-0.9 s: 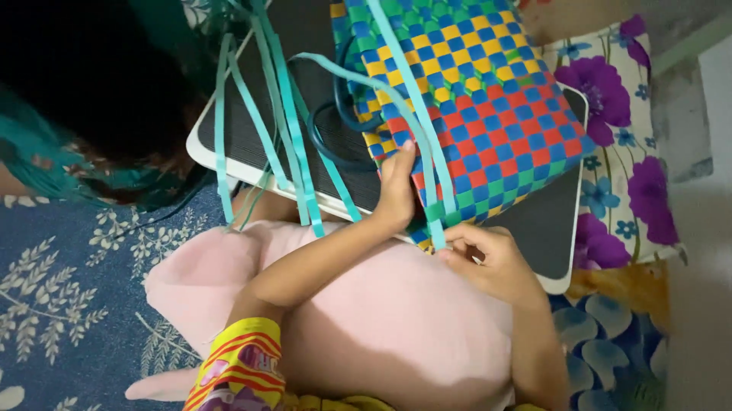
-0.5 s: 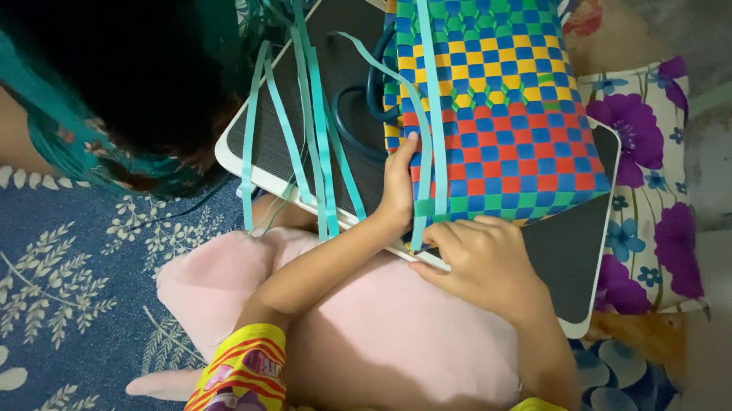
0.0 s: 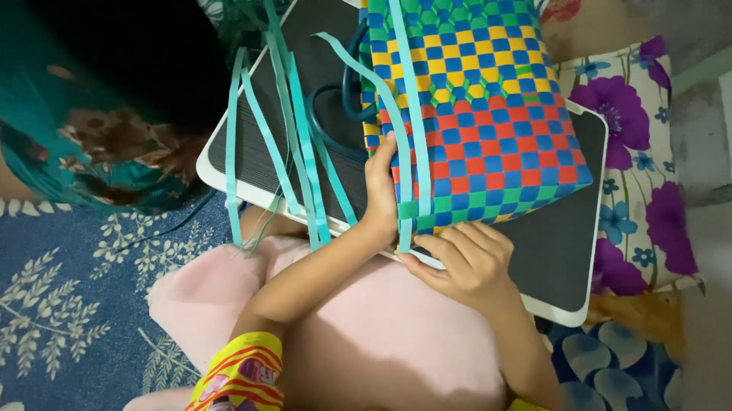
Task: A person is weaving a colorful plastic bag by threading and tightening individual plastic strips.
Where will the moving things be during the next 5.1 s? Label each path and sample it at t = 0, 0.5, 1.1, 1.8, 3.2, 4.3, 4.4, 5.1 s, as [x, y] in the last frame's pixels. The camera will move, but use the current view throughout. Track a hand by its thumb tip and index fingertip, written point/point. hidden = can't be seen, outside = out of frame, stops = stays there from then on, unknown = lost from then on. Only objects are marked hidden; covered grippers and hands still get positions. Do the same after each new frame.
curved light turquoise plastic strip: [393, 114] [390, 106] [388, 107] [389, 104] [401, 99] stops
left hand: [397, 127]/[402, 144] [395, 130]/[407, 161] [393, 137]/[409, 165] [406, 135]/[422, 154] [205, 70]/[214, 109] [227, 153]/[217, 149] stops
right hand: [405, 245]/[420, 238] [411, 238]/[426, 233] [413, 236]/[428, 234] [418, 251]/[419, 235] [462, 245]/[445, 226] [453, 243]/[435, 220] stops

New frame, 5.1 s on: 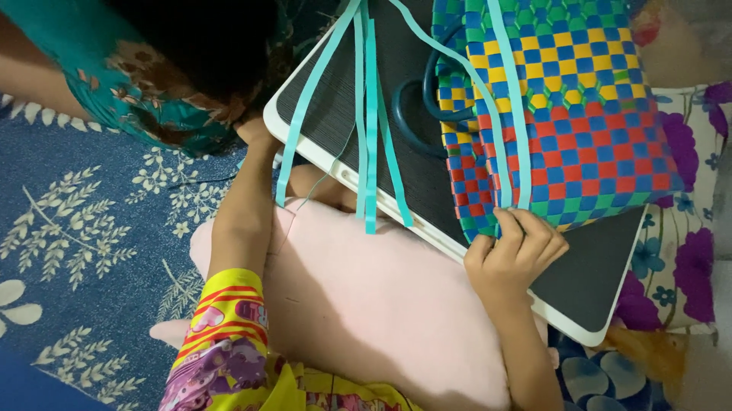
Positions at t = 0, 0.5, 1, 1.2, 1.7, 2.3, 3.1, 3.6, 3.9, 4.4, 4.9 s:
multicolored woven plastic bag: [552, 114] [554, 117] [557, 112] [558, 113] [557, 113] [557, 117] [569, 115] [573, 120] stops
bunch of turquoise plastic strips: hidden hidden hidden hidden hidden hidden [413, 103] [373, 70] [360, 67] [378, 85] [365, 75]
left hand: [270, 118]/[266, 120] [269, 117]/[261, 116] [278, 123]/[268, 113] [278, 122]/[270, 110] [282, 146]/[278, 130] [265, 109]/[268, 94] [404, 145]/[394, 115] [388, 99]/[402, 79] [384, 86]/[387, 61] [398, 129]/[392, 98] [390, 101]/[374, 82]

